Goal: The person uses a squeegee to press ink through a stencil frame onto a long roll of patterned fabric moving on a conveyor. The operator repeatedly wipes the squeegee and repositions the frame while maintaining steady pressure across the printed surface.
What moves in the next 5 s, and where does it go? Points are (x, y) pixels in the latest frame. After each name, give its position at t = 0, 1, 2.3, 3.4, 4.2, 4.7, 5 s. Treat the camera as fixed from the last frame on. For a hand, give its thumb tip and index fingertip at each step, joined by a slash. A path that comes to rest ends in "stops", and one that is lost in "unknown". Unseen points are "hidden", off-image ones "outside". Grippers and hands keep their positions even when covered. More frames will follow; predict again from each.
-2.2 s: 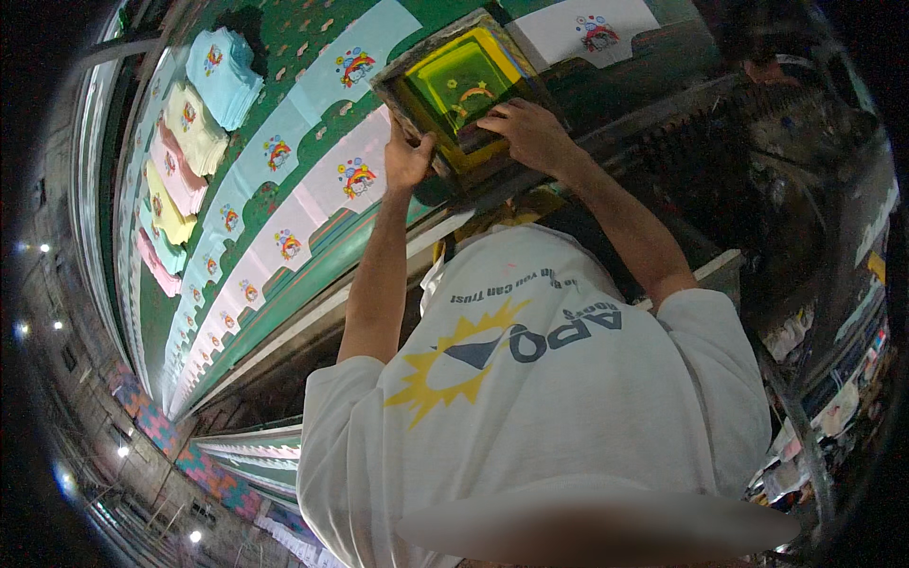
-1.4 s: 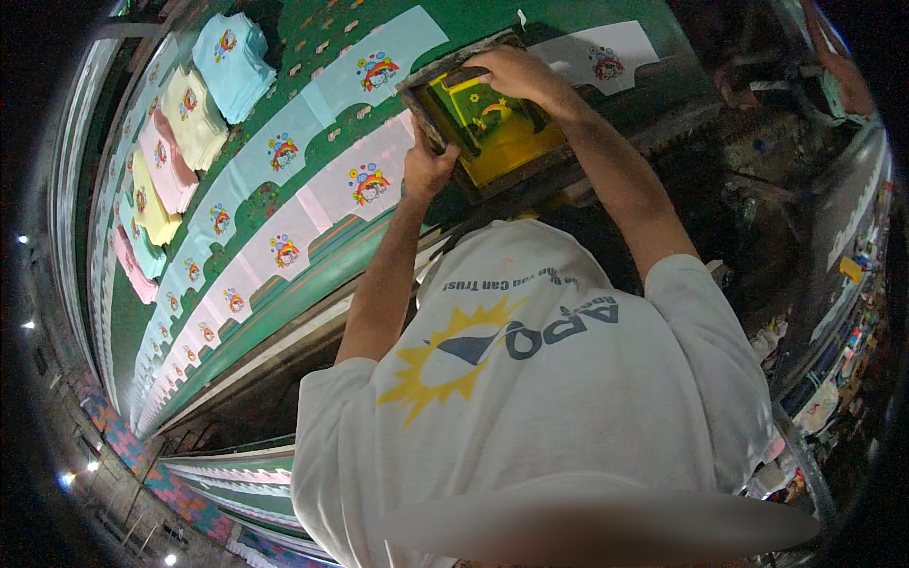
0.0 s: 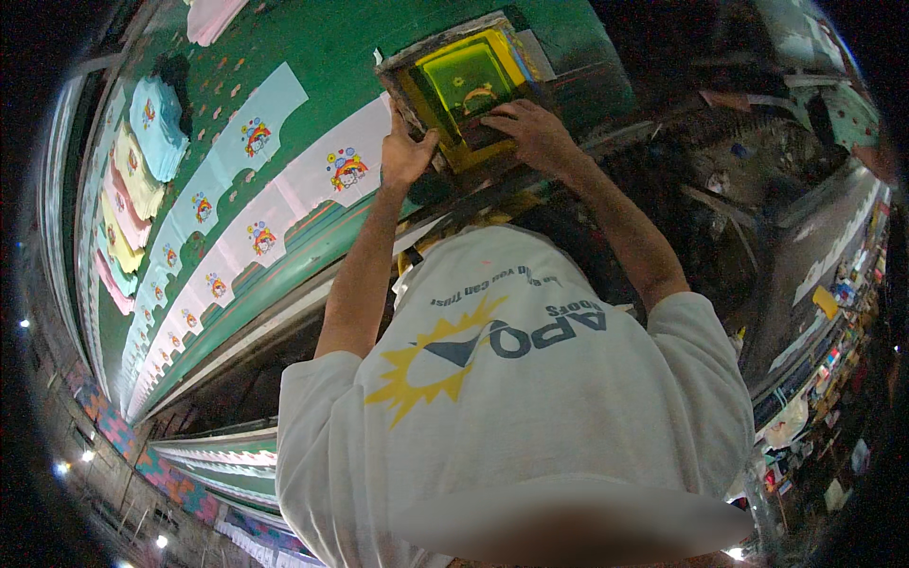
wooden screen-printing frame with yellow stencil: (466, 94) (472, 104) (314, 325) (393, 432) (429, 439) (487, 410) (524, 386)
small wooden squeegee: (490, 129) (446, 57) (348, 343) (400, 422) (403, 436) (459, 410) (499, 384)
left hand: (436, 131)/(389, 97) (430, 131)/(390, 93) (340, 361)/(310, 372) (429, 423)/(437, 434) (444, 414)/(480, 413) (500, 380)/(532, 373) (536, 350)/(563, 350)
right hand: (512, 141)/(485, 117) (461, 65)/(443, 50) (360, 324)/(342, 338) (382, 410)/(394, 431) (384, 435)/(406, 442) (440, 411)/(465, 416) (477, 389)/(504, 392)

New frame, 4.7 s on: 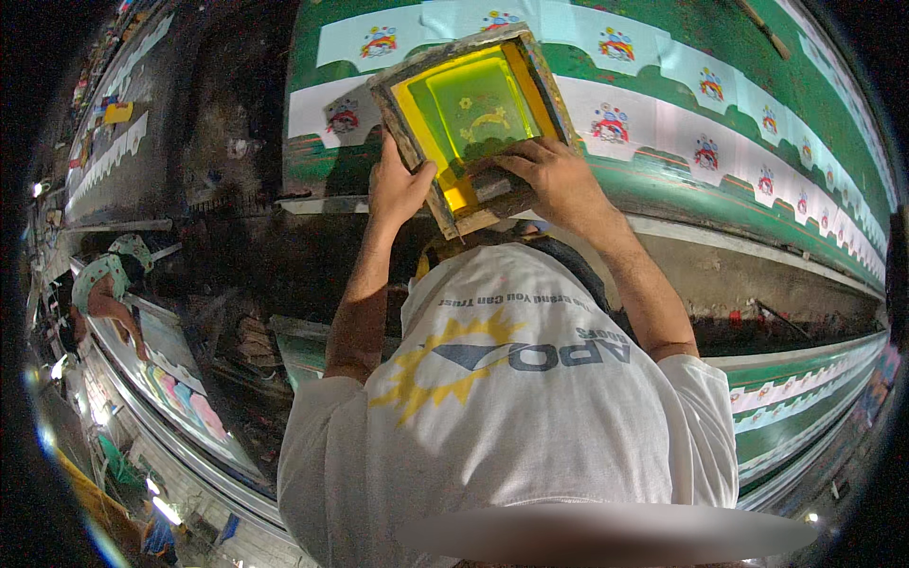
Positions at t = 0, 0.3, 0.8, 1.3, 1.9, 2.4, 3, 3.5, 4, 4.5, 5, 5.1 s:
wooden screen-printing frame with yellow stencil: (476, 125) (402, 140) (313, 200) (297, 173) (316, 122) (351, 120) (356, 122) (369, 123) (365, 122) (361, 120) (348, 117) (358, 115)
small wooden squeegee: (500, 175) (422, 187) (329, 240) (302, 211) (307, 159) (337, 160) (347, 157) (344, 148) (361, 77) (347, 147) (342, 150) (349, 148)
left hand: (431, 162)/(393, 130) (368, 182)/(341, 156) (294, 257)/(257, 243) (268, 220)/(242, 198) (282, 143)/(276, 118) (319, 137)/(312, 108) (329, 138)/(317, 110) (330, 139)/(321, 113) (326, 135)/(310, 106) (329, 123)/(300, 94) stops
right hand: (526, 189)/(500, 159) (454, 193)/(422, 168) (354, 237)/(335, 228) (321, 209)/(309, 201) (327, 179)/(312, 151) (355, 176)/(342, 148) (359, 178)/(349, 148) (359, 164)/(343, 137) (367, 83)/(366, 70) (364, 159)/(348, 136) (363, 169)/(346, 142) (373, 170)/(355, 139)

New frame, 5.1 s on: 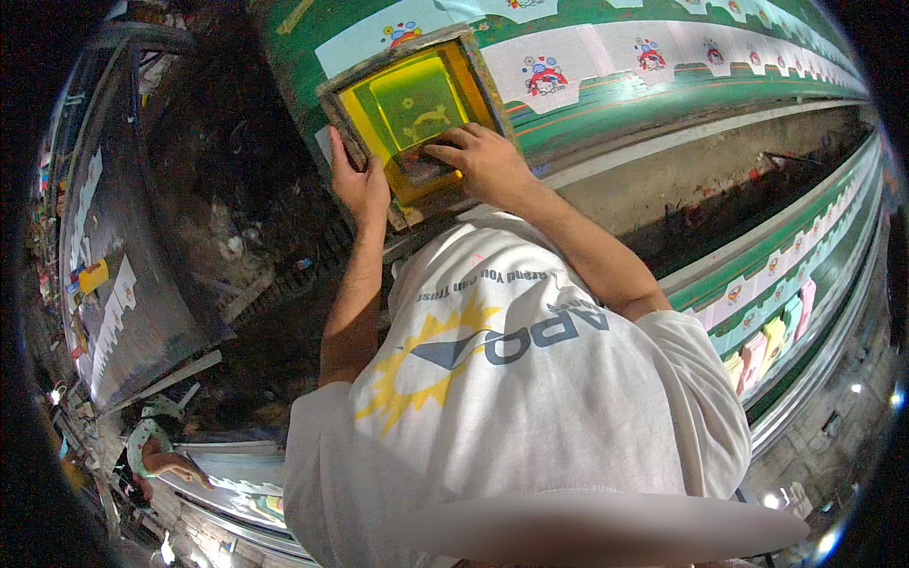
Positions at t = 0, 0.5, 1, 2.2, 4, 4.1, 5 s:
wooden screen-printing frame with yellow stencil: (416, 122) (528, 80) (532, 84) (521, 92) (628, 65) stops
small wooden squeegee: (426, 159) (544, 115) (544, 113) (514, 68) (650, 101) (649, 100) (616, 25)
left hand: (371, 153)/(331, 126) (483, 103)/(440, 73) (483, 104)/(442, 75) (476, 105)/(439, 77) (583, 78)/(548, 48) (583, 78)/(549, 48) (591, 62)/(557, 33)
right hand: (463, 171)/(430, 146) (565, 137)/(539, 103) (568, 130)/(543, 104) (539, 74)/(519, 58) (660, 121)/(649, 88) (659, 121)/(648, 89) (629, 34)/(616, 18)

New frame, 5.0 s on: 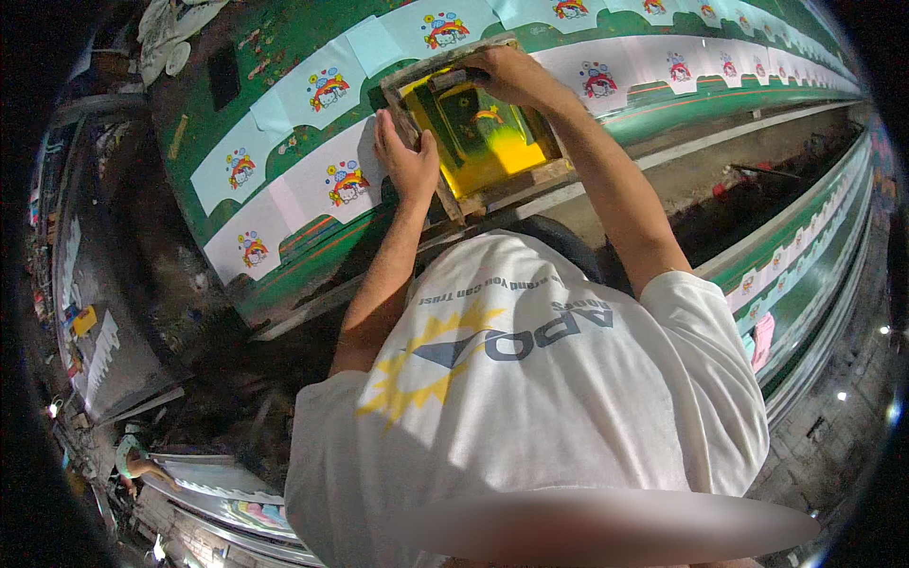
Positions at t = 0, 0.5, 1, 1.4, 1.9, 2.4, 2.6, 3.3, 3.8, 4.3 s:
wooden screen-printing frame with yellow stencil: (476, 126) (475, 124) (499, 105) (581, 86) (575, 85) (566, 87) (575, 90) (576, 88) (641, 72) (654, 70)
small wooden squeegee: (457, 78) (487, 154) (515, 143) (597, 120) (593, 123) (589, 91) (580, 61) (604, 123) (656, 109) (674, 105)
left hand: (426, 132)/(382, 111) (430, 133)/(387, 109) (446, 124)/(407, 91) (529, 93)/(492, 61) (519, 96)/(483, 65) (527, 94)/(492, 63) (530, 93)/(496, 61) (534, 92)/(500, 61) (595, 78)/(571, 41) (608, 70)/(580, 42)
right hand: (474, 85)/(458, 68) (508, 167)/(480, 144) (541, 163)/(513, 132) (612, 150)/(598, 109) (609, 133)/(593, 111) (607, 106)/(590, 85) (594, 68)/(577, 49) (619, 141)/(601, 112) (671, 125)/(659, 101) (684, 123)/(676, 96)

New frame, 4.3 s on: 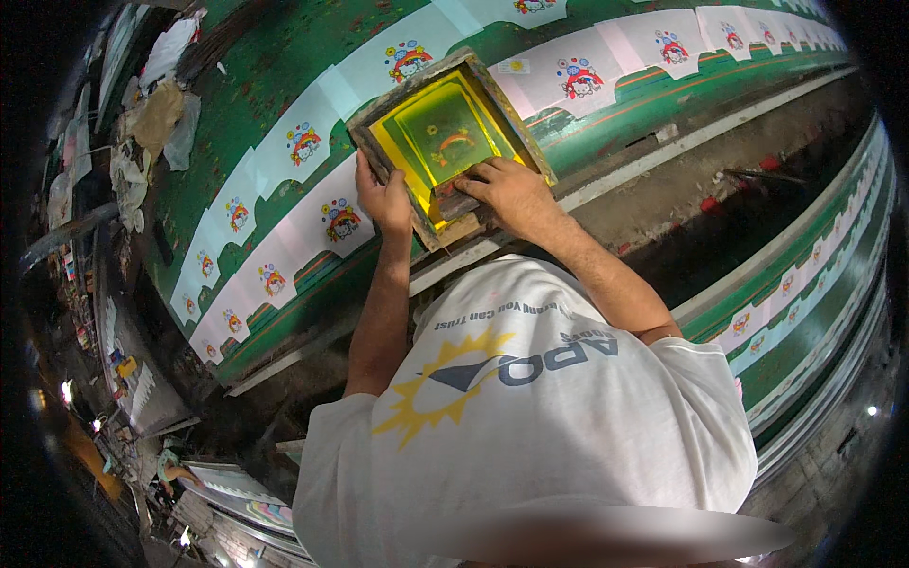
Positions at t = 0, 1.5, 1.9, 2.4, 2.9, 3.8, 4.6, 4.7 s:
wooden screen-printing frame with yellow stencil: (449, 145) (458, 146) (450, 142) (555, 89) (566, 87) stops
small wooden squeegee: (462, 195) (459, 151) (465, 182) (575, 126) (580, 120) (574, 96) (580, 103) (588, 116)
left hand: (396, 168)/(359, 150) (415, 162)/(373, 140) (412, 166)/(369, 143) (501, 110)/(460, 80) (514, 100)/(473, 73) (510, 101)/(471, 79) (523, 100)/(482, 77) (522, 102)/(482, 78)
right hand: (491, 209)/(461, 181) (480, 153)/(459, 136) (505, 195)/(468, 169) (604, 149)/(576, 115) (605, 139)/(585, 110) (598, 111)/(577, 85) (601, 113)/(580, 90) (611, 131)/(587, 103)

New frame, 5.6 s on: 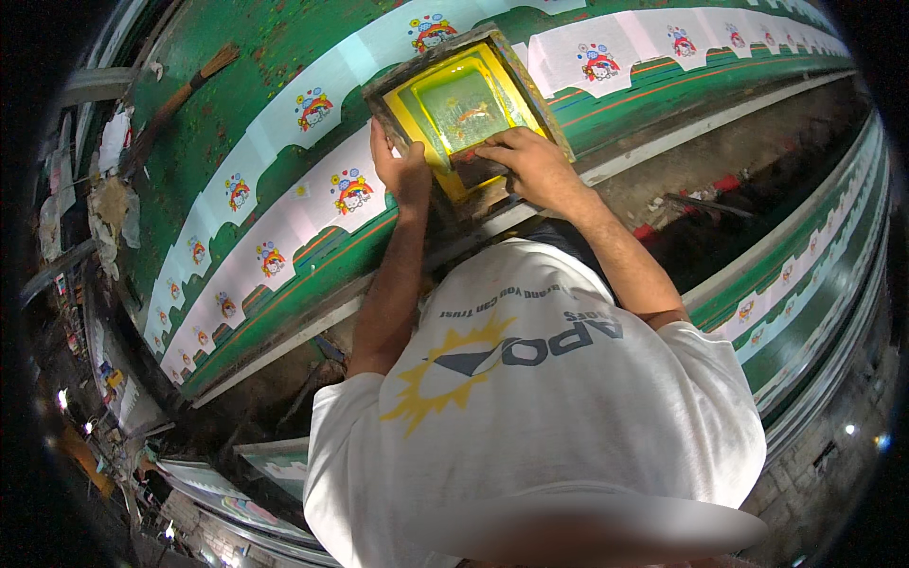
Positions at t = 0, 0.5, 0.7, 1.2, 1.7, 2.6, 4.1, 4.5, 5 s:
wooden screen-printing frame with yellow stencil: (466, 118) (463, 121) (462, 121) (468, 124) (466, 124) (570, 68) (585, 70) (581, 69) (633, 48)
small wooden squeegee: (480, 165) (483, 168) (482, 167) (448, 85) (477, 142) (589, 111) (567, 31) (603, 96) (651, 90)
left hand: (413, 144)/(377, 117) (410, 144)/(374, 119) (410, 143)/(374, 120) (418, 139)/(383, 114) (423, 139)/(387, 117) (522, 89)/(481, 56) (544, 78)/(510, 47) (540, 79)/(507, 50) (595, 65)/(560, 28)
right hand: (517, 174)/(480, 150) (506, 179)/(477, 158) (506, 173)/(475, 153) (463, 87)/(446, 73) (514, 147)/(478, 127) (619, 129)/(588, 100) (581, 38)/(567, 21) (624, 105)/(601, 83) (670, 108)/(650, 78)

